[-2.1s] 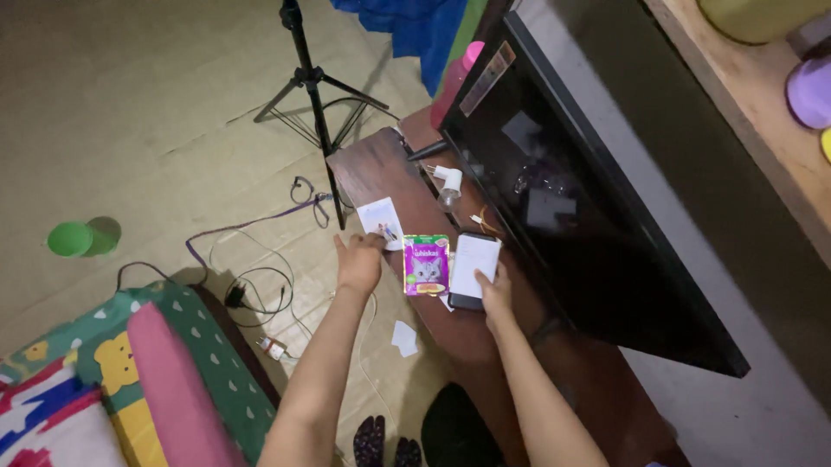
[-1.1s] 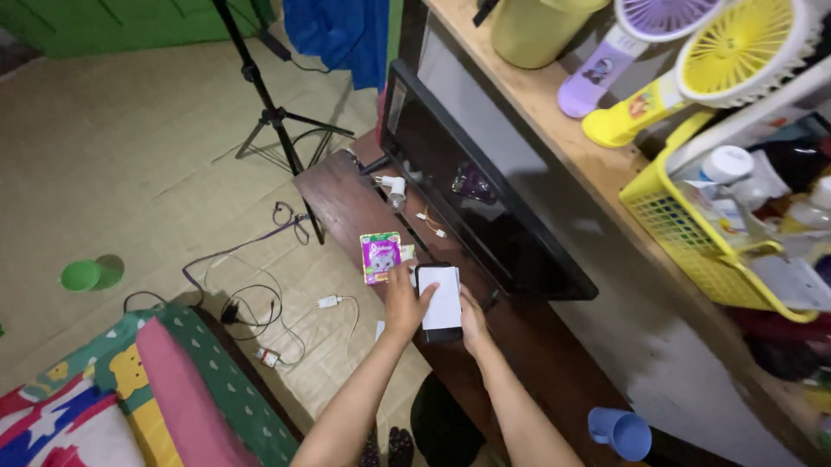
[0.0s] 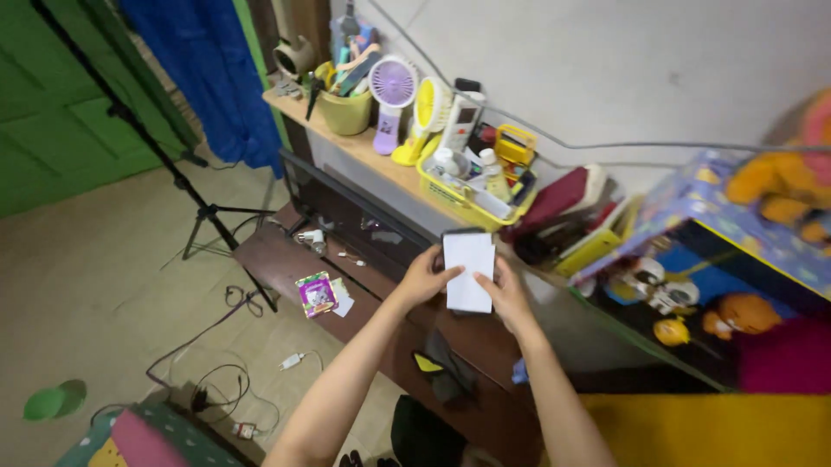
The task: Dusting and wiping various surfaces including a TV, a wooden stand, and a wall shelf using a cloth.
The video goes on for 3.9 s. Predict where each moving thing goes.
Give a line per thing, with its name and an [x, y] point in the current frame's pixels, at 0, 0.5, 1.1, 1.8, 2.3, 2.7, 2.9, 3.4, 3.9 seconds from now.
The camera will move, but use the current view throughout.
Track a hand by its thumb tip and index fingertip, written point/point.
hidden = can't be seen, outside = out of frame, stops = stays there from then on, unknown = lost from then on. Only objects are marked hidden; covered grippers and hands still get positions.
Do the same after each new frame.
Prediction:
black phone with white paper on top: [469, 271] [543, 255] [575, 209] [613, 245] outside outside outside outside outside
photo card with white back: [469, 270] [544, 251] [577, 203] [620, 236] outside outside outside outside outside
left hand: [461, 270]/[454, 252] [526, 234]/[523, 214] [518, 239]/[522, 213] [543, 214]/[551, 209] outside outside outside outside outside
right hand: [475, 274]/[478, 254] [541, 258]/[550, 248] [568, 208]/[609, 181] [610, 242]/[630, 222] outside outside outside outside outside

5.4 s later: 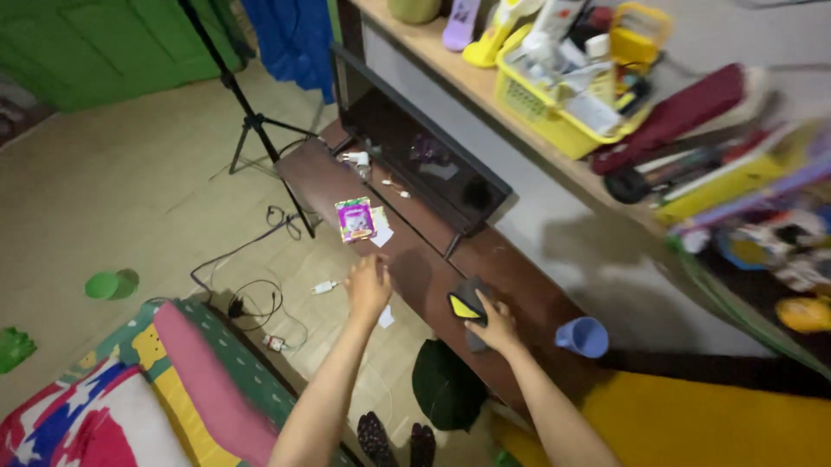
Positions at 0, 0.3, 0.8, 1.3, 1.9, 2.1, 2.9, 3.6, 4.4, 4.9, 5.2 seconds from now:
purple Whiskas cat food pouch: [356, 218] [356, 218] [356, 218] [356, 218] [356, 218] [356, 218] [341, 215] [340, 210] [325, 217] [293, 217] [264, 210]
small white and yellowish paper slips: [380, 227] [380, 227] [380, 227] [380, 227] [380, 227] [380, 227] [388, 220] [373, 212] [340, 236] [308, 238] [282, 232]
gray and yellow cleaning cloth: [473, 311] [475, 306] [505, 259] [481, 262] [435, 285] [392, 282] [431, 243] [431, 243] [411, 252] [368, 211] [304, 198]
left hand: [385, 268]/[383, 260] [399, 284]/[398, 277] [411, 288]/[404, 270] [399, 293]/[402, 267] [396, 279]/[395, 266] [370, 240]/[361, 234] [346, 241]/[347, 243] [353, 242]/[344, 232] [340, 241]/[333, 238] [307, 244]/[300, 241] [283, 236]/[276, 233]
right hand: [466, 326]/[478, 291] [464, 329]/[477, 292] [504, 275]/[510, 247] [483, 281]/[480, 254] [430, 307]/[431, 277] [405, 305]/[395, 275] [389, 232]/[412, 213] [378, 215]/[380, 214] [394, 255]/[415, 233] [355, 225]/[370, 193] [308, 221]/[293, 190]

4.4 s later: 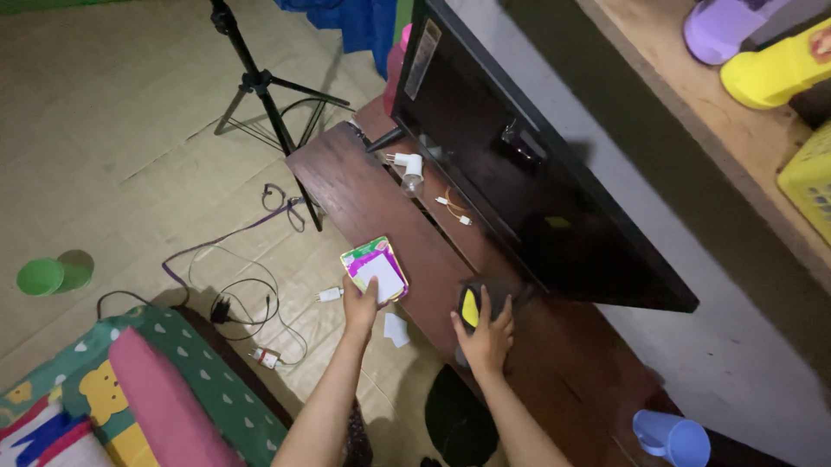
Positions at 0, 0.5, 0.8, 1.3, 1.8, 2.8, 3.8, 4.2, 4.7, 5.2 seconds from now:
purple Whiskas cat food pouch: [374, 272] [330, 271] [296, 264] [298, 238] [286, 240] [260, 222] [534, 341] [620, 392] [632, 396] [616, 381]
small white and yellowish paper slips: [379, 278] [333, 275] [298, 266] [298, 241] [284, 240] [259, 224] [541, 353] [632, 404] [646, 405] [634, 390]
gray and yellow cleaning cloth: [478, 311] [418, 241] [333, 221] [450, 279] [351, 190] [358, 271] [560, 445] outside outside [575, 453]
left hand: [375, 277]/[363, 269] [327, 276]/[316, 269] [294, 265]/[284, 257] [294, 242]/[284, 237] [280, 244]/[274, 241] [257, 227]/[246, 220] [532, 345]/[525, 323] [620, 393]/[612, 376] [635, 394]/[620, 373] [584, 368]/[583, 353]
right hand: [454, 312]/[486, 285] [397, 256]/[423, 215] [334, 251]/[317, 207] [429, 278]/[458, 257] [336, 208]/[346, 164] [354, 296]/[332, 271] [556, 438]/[557, 388] outside/[612, 432] outside/[616, 433] [585, 438]/[574, 446]

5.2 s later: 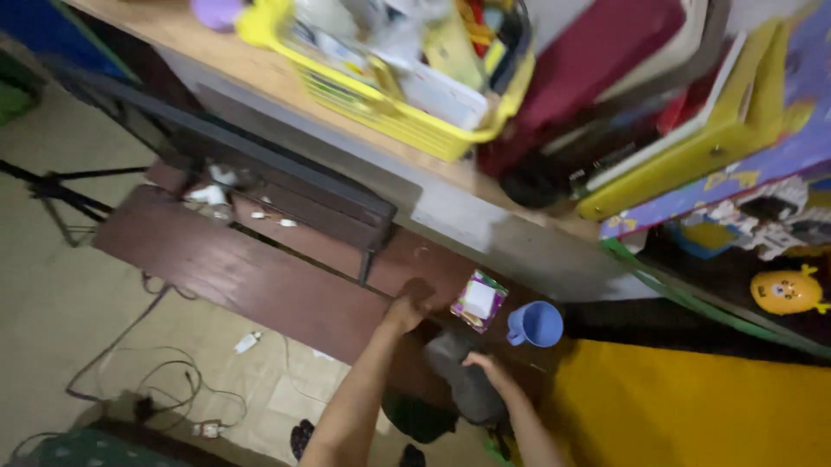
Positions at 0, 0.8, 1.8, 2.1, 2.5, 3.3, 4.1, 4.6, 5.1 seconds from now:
gray and yellow cleaning cloth: [465, 374] [383, 178] [229, 108] [169, 82] [105, 52] [237, 110] [239, 109] [149, 92] [154, 123]
left hand: [431, 302]/[431, 289] [186, 148]/[158, 106] [112, 107]/[82, 49] [96, 104]/[90, 58] [93, 99]/[93, 62] [93, 88]/[87, 52] [86, 99]/[85, 57] [60, 81]/[67, 48] [60, 96]/[74, 69]
right hand: [469, 357]/[465, 368] [363, 182]/[390, 148] [204, 136]/[238, 93] [147, 109]/[174, 63] [104, 84]/[104, 29] [206, 135]/[243, 91] [216, 114]/[253, 102] [169, 126]/[133, 59] [139, 147]/[128, 134]

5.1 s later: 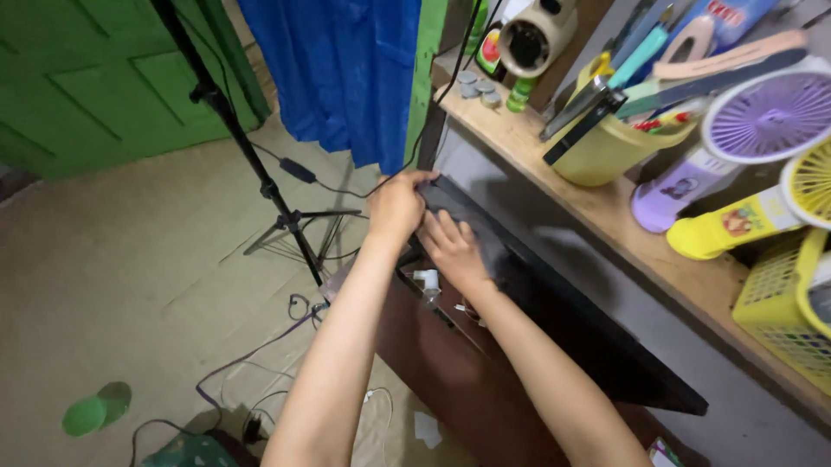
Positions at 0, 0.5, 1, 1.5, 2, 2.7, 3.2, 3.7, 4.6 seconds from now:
gray and yellow cleaning cloth: [454, 224] [453, 270] [461, 254] [500, 330] [472, 263] [609, 371] [662, 412] [626, 432] outside
black flat-screen TV: [545, 305] [545, 305] [545, 305] [545, 305] [545, 305] [545, 305] [545, 305] [523, 299] [516, 320]
left hand: [412, 191]/[432, 172] [403, 209]/[422, 171] [408, 212]/[420, 174] [401, 215]/[412, 175] [409, 225]/[416, 179] [469, 213]/[426, 171] [564, 296]/[554, 268] [554, 294]/[550, 270] [535, 313]/[540, 291]
right hand: [430, 241]/[425, 226] [439, 290]/[437, 281] [443, 273]/[430, 255] [489, 348]/[477, 332] [453, 282]/[439, 265] [584, 383]/[567, 363] [631, 422]/[628, 405] [632, 397]/[650, 385] [630, 429]/[642, 422]

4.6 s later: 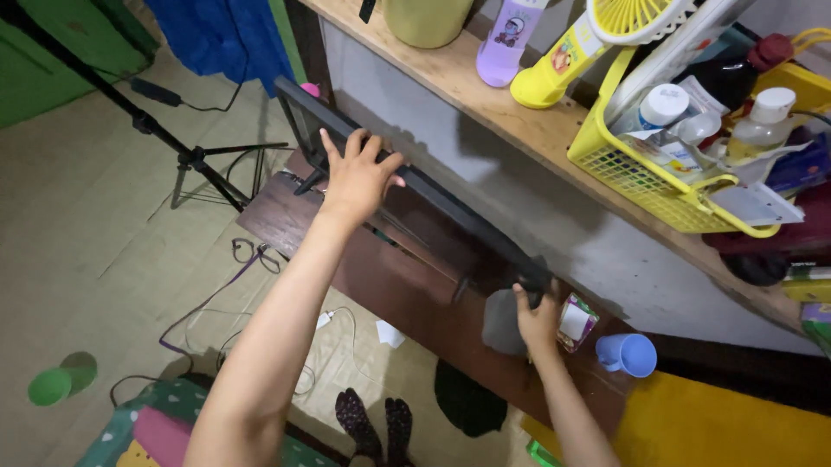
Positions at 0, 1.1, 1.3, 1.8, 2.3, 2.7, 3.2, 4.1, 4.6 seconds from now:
gray and yellow cleaning cloth: [509, 319] [425, 325] [439, 327] [492, 315] [475, 295] [496, 307] [482, 285] [471, 280] [455, 272]
left hand: [401, 183]/[403, 160] [436, 320]/[421, 294] [441, 327]/[410, 296] [496, 323]/[466, 296] [498, 320]/[477, 285] [514, 320]/[476, 290] [510, 313]/[490, 279] [497, 297]/[456, 262] [486, 295]/[455, 259]
right hand: [517, 284]/[528, 276] [459, 325]/[450, 299] [512, 280]/[514, 259] [508, 258]/[496, 235] [504, 262]/[491, 241] [500, 264]/[485, 241] [508, 256]/[485, 238] [504, 257]/[489, 236] [483, 244]/[482, 235]

